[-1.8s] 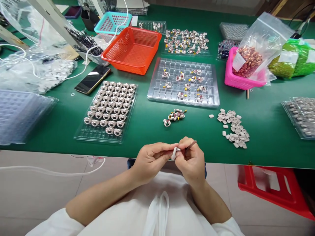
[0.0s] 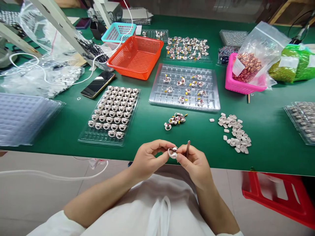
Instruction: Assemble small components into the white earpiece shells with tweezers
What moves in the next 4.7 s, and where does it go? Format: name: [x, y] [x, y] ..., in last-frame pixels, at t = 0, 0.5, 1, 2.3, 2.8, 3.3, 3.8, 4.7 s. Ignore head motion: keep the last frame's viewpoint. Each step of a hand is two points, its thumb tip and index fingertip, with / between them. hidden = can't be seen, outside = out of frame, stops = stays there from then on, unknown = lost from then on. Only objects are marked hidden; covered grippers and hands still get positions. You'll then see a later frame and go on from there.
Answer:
metal tweezers: [188, 149] [192, 151] [192, 152] [189, 149] [184, 156] [204, 154] [201, 161] [204, 170]
white earpiece shell: [173, 153] [173, 152] [175, 153] [177, 156] [175, 157] [167, 153] [165, 149] [170, 151]
left hand: [173, 152]/[174, 149] [173, 152]/[174, 148] [173, 153]/[176, 149] [175, 159]/[179, 154] [176, 158]/[176, 152] [171, 154]/[170, 153] [170, 149]/[168, 150] [173, 152]/[170, 151]
right hand: [176, 155]/[175, 156] [179, 154]/[178, 157] [179, 154]/[178, 156] [178, 154]/[180, 156] [177, 156]/[177, 155] [202, 149]/[189, 149] [202, 164]/[197, 157] [195, 168]/[188, 163]

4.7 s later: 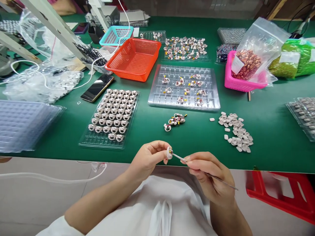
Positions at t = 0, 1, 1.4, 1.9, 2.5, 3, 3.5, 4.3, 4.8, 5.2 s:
metal tweezers: [204, 172] [240, 136] [223, 147] [266, 140] [205, 147] [194, 148] [187, 154] [188, 151] [188, 154] [187, 154]
white earpiece shell: [169, 153] [176, 151] [177, 150] [174, 152] [178, 158] [176, 163] [172, 157] [169, 152] [170, 154] [172, 154]
small white cap: hidden hidden hidden hidden [193, 148] [183, 147] [176, 149] [173, 153] stops
left hand: [173, 153]/[170, 152] [177, 152]/[177, 153] [179, 150]/[179, 152] [177, 150]/[177, 151] [181, 156]/[179, 156] [175, 161]/[177, 160] [171, 157]/[174, 154] [173, 149]/[171, 150] [170, 151]/[172, 150] [168, 152]/[171, 150]
right hand: [195, 169]/[188, 165] [236, 134]/[234, 134] [215, 141]/[214, 144] [261, 144]/[259, 143] [197, 149]/[197, 151] [182, 148]/[183, 150] [180, 151]/[176, 147] [176, 154]/[176, 153] stops

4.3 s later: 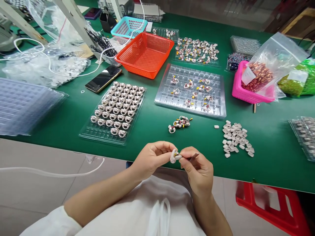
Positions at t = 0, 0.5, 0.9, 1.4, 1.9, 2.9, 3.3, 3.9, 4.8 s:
metal tweezers: [193, 157] [193, 160] [192, 160] [190, 153] [190, 158] [188, 163] [191, 158] [192, 164] [163, 157]
white earpiece shell: [174, 156] [175, 158] [177, 158] [179, 159] [179, 162] [178, 167] [190, 165] [194, 158] [109, 130]
left hand: [179, 153]/[176, 154] [175, 155]/[176, 153] [173, 155]/[176, 154] [173, 157]/[183, 155] [175, 160]/[181, 156] [178, 166]/[176, 160] [181, 168]/[177, 156] [184, 173]/[186, 154] [102, 132]/[107, 129]
right hand: [181, 159]/[181, 157] [179, 160]/[181, 157] [178, 159]/[181, 156] [180, 157]/[177, 151] [180, 160]/[176, 154] [178, 166]/[174, 162] [187, 166]/[179, 164] [190, 156]/[185, 164] [157, 160]/[153, 150]

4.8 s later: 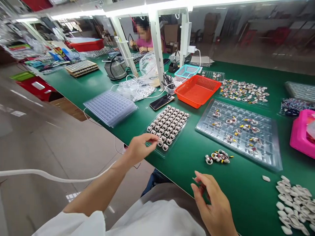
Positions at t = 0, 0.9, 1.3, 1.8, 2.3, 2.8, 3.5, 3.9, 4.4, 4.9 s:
metal tweezers: [202, 186] [235, 163] [234, 186] [227, 190] [242, 192] [239, 192] [233, 194] [237, 196] [236, 195] [249, 206]
white earpiece shell with yellow battery: hidden hidden hidden hidden [232, 184] [226, 184] [223, 192] [224, 197] [222, 197] [228, 198]
bunch of wired earpiece shells: [218, 157] [219, 157] [215, 176] [219, 176] [218, 176] [217, 170] stops
left hand: [156, 142]/[159, 140] [190, 168]/[199, 162] [204, 175]/[211, 173] [214, 183]/[219, 180] [223, 182]/[234, 174] [228, 184]/[228, 185] [224, 193]/[234, 195] [222, 196]/[233, 198] [220, 195]/[232, 198] [220, 197]/[225, 187]
right hand: [195, 187]/[194, 175] [232, 162]/[227, 150] [229, 185]/[222, 173] [223, 186]/[220, 183] [233, 189]/[231, 189] [226, 191]/[227, 184] [225, 195]/[220, 196] [228, 199]/[222, 202] [226, 199]/[221, 201] [240, 204]/[232, 205]

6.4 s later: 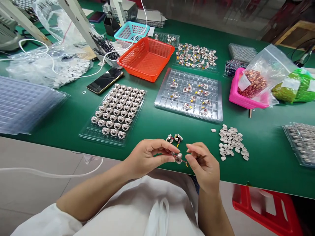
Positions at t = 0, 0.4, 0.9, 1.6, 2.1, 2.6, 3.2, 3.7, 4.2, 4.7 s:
metal tweezers: [195, 156] [193, 157] [192, 153] [190, 161] [189, 161] [188, 162] [189, 158] [190, 158] [192, 154] [191, 153]
left hand: [176, 159]/[179, 153] [177, 160]/[179, 152] [176, 155]/[177, 151] [173, 153]/[180, 152] [176, 152]/[181, 145] [175, 152]/[178, 149] [176, 153]/[181, 149] [176, 151]/[179, 148] [178, 153]/[177, 148] [176, 154]/[177, 153]
right hand: [187, 157]/[186, 148] [182, 159]/[180, 158] [182, 156]/[180, 158] [180, 158]/[179, 158] [180, 156]/[180, 155] [180, 157]/[179, 155] [181, 156]/[181, 155] [182, 156]/[181, 156] [182, 155]/[181, 154] [182, 156]/[179, 157]

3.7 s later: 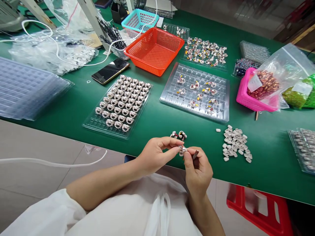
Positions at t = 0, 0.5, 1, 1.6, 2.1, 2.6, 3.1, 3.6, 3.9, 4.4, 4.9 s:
metal tweezers: [195, 156] [197, 153] [196, 152] [196, 157] [193, 162] [194, 163] [193, 162] [195, 161] [195, 162] [196, 165] [194, 166]
white earpiece shell with yellow battery: [183, 151] [183, 151] [182, 156] [183, 153] [181, 150] [183, 151] [182, 151] [183, 151] [182, 152] [179, 158] [177, 162]
left hand: [181, 149]/[185, 145] [184, 150]/[182, 146] [181, 151]/[182, 150] [178, 148]/[182, 147] [179, 148]/[184, 146] [182, 152]/[183, 148] [180, 152]/[184, 151] [179, 153]/[184, 151] [180, 152]/[186, 150] [182, 159]/[179, 155] [179, 164]/[175, 161]
right hand: [186, 154]/[186, 154] [187, 152]/[185, 152] [187, 154]/[183, 154] [186, 154]/[185, 153] [184, 155]/[184, 152] [184, 156]/[185, 154] [184, 155]/[181, 150] [184, 155]/[183, 152] [184, 155]/[182, 151] [183, 160]/[180, 158] [180, 162]/[176, 161]

